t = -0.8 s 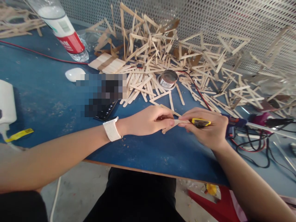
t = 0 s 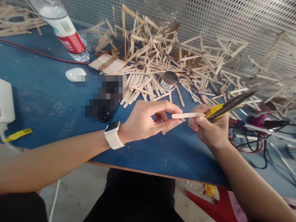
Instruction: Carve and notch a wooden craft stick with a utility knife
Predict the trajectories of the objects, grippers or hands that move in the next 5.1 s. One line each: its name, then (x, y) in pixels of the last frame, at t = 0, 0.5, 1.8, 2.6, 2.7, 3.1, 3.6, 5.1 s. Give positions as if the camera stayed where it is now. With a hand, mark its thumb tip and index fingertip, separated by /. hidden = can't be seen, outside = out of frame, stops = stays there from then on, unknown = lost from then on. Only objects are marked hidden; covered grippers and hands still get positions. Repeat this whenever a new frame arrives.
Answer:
yellow and black utility knife: (223, 109) (223, 107) (237, 116) (237, 115) (237, 116) (239, 117) (242, 119) (241, 121)
wooden craft stick with angled tip: (188, 115) (191, 113) (195, 116) (195, 116) (195, 117) (196, 117) (196, 119) (197, 120)
left hand: (183, 122)/(182, 115) (181, 112)/(190, 109) (181, 113)/(188, 112) (179, 113)/(189, 112) (180, 114)/(189, 113) (181, 115)/(189, 115) (181, 124)/(192, 116) (181, 124)/(192, 119)
right hand: (194, 118)/(194, 114) (197, 115)/(199, 110) (198, 120)/(202, 116) (197, 121)/(203, 116) (199, 121)/(203, 115) (197, 122)/(203, 116) (196, 124)/(203, 118) (197, 124)/(205, 118)

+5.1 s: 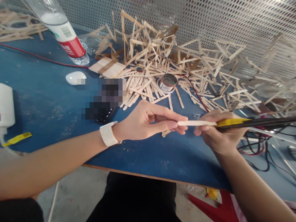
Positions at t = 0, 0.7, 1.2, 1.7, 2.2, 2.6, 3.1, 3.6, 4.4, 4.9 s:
yellow and black utility knife: (240, 124) (239, 124) (240, 123) (241, 124) (239, 124) (219, 133) (200, 136) (191, 124) (190, 124) (189, 128)
wooden craft stick with angled tip: (197, 123) (196, 124) (196, 123) (196, 124) (195, 124) (188, 128) (181, 132) (176, 127) (175, 126) (173, 129)
left hand: (181, 127)/(192, 122) (181, 127)/(191, 123) (182, 130)/(190, 122) (182, 131)/(189, 124) (181, 131)/(188, 124) (180, 128)/(176, 131) (177, 135)/(167, 140) (175, 132)/(166, 137) (176, 131)/(164, 137) (171, 133)/(161, 138)
right hand: (197, 127)/(205, 121) (196, 127)/(205, 121) (196, 127)/(204, 123) (196, 126)/(203, 122) (195, 126)/(203, 122) (183, 132)/(187, 126) (176, 134)/(176, 132) (174, 132)/(178, 130) (175, 130)/(181, 131) (175, 131)/(177, 134)

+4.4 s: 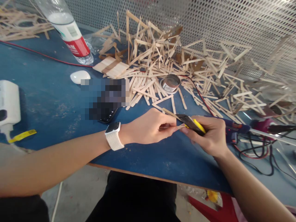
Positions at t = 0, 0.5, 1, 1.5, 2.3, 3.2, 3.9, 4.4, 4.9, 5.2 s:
yellow and black utility knife: (193, 125) (192, 129) (192, 125) (204, 107) (209, 112) (214, 115) (220, 116) (215, 115) (211, 115) (212, 116)
wooden craft stick with angled tip: (179, 127) (176, 130) (178, 127) (173, 107) (172, 100) (175, 102) (176, 105) stops
wooden craft stick with angled tip: hidden hidden hidden (172, 108) (172, 101) (175, 104) (176, 105) stops
left hand: (179, 131)/(167, 137) (174, 134)/(164, 138) (178, 130)/(171, 137) (178, 111)/(171, 120) (177, 104)/(170, 113) (177, 106)/(171, 117) (178, 109)/(176, 115) (177, 109)/(175, 116) (178, 108)/(170, 120) (179, 109)/(174, 118)
right hand: (178, 131)/(183, 132) (178, 132)/(180, 134) (179, 131)/(183, 131) (197, 118)/(194, 105) (200, 120)/(203, 104) (205, 116)/(204, 107) (212, 116)/(209, 109) (213, 110)/(205, 112) (212, 111)/(205, 111) (212, 113)/(207, 111)

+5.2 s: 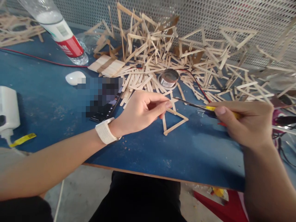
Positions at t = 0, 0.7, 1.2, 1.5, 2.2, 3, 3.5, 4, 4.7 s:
left hand: (176, 105)/(172, 115) (177, 108)/(167, 116) (179, 109)/(168, 119) (181, 108)/(167, 119) (181, 108)/(168, 118) (181, 107)/(168, 119) (177, 104)/(165, 117) stops
right hand: (213, 107)/(207, 106) (210, 110)/(205, 106) (207, 110)/(202, 106) (206, 110)/(202, 107) (205, 110)/(201, 107) (206, 110)/(200, 108) (207, 109)/(202, 109) stops

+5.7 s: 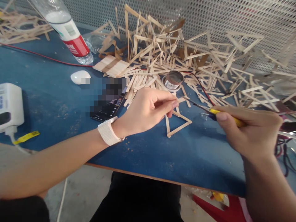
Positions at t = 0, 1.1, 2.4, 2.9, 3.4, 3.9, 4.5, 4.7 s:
yellow and black utility knife: (217, 113) (216, 114) (216, 114) (216, 113) (219, 113) (214, 114) (221, 114) (230, 111)
left hand: (186, 107)/(173, 119) (187, 107)/(173, 118) (181, 103)/(171, 117) (181, 103)/(170, 117) (183, 103)/(173, 116) (184, 105)/(174, 117) (183, 107)/(174, 118) (182, 108)/(176, 119)
right hand: (213, 113)/(208, 111) (211, 113)/(206, 109) (212, 113)/(207, 110) (212, 113)/(207, 110) (212, 113)/(207, 110) (209, 113)/(204, 111) (217, 113)/(209, 110) (232, 112)/(219, 108)

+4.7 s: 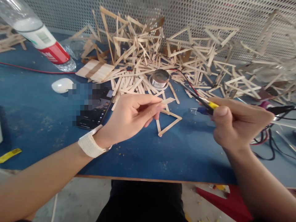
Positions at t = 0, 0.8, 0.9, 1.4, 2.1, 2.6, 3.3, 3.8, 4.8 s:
yellow and black utility knife: (211, 106) (207, 106) (205, 106) (204, 106) (196, 113) (183, 126) (202, 102) (161, 101) (190, 112)
wooden craft stick with angled tip: (166, 101) (168, 105) (168, 104) (168, 102) (173, 127) (168, 129) (175, 117) (154, 110) (154, 110)
wooden craft stick with angled tip: (166, 102) (170, 108) (170, 107) (169, 105) (174, 128) hidden hidden hidden (160, 139)
left hand: (164, 108)/(160, 120) (171, 116)/(171, 117) (171, 115)/(171, 116) (169, 109)/(168, 118) (172, 129)/(169, 136) (172, 137)/(162, 137) (153, 138)/(145, 141) (159, 147)/(155, 150) (160, 136)/(162, 138)
right hand: (212, 107)/(202, 103) (194, 107)/(193, 107) (194, 107)/(192, 107) (202, 106)/(193, 107) (180, 121)/(183, 115) (169, 131)/(170, 129) (185, 112)/(189, 113) (153, 107)/(157, 106) (189, 117)/(179, 108)

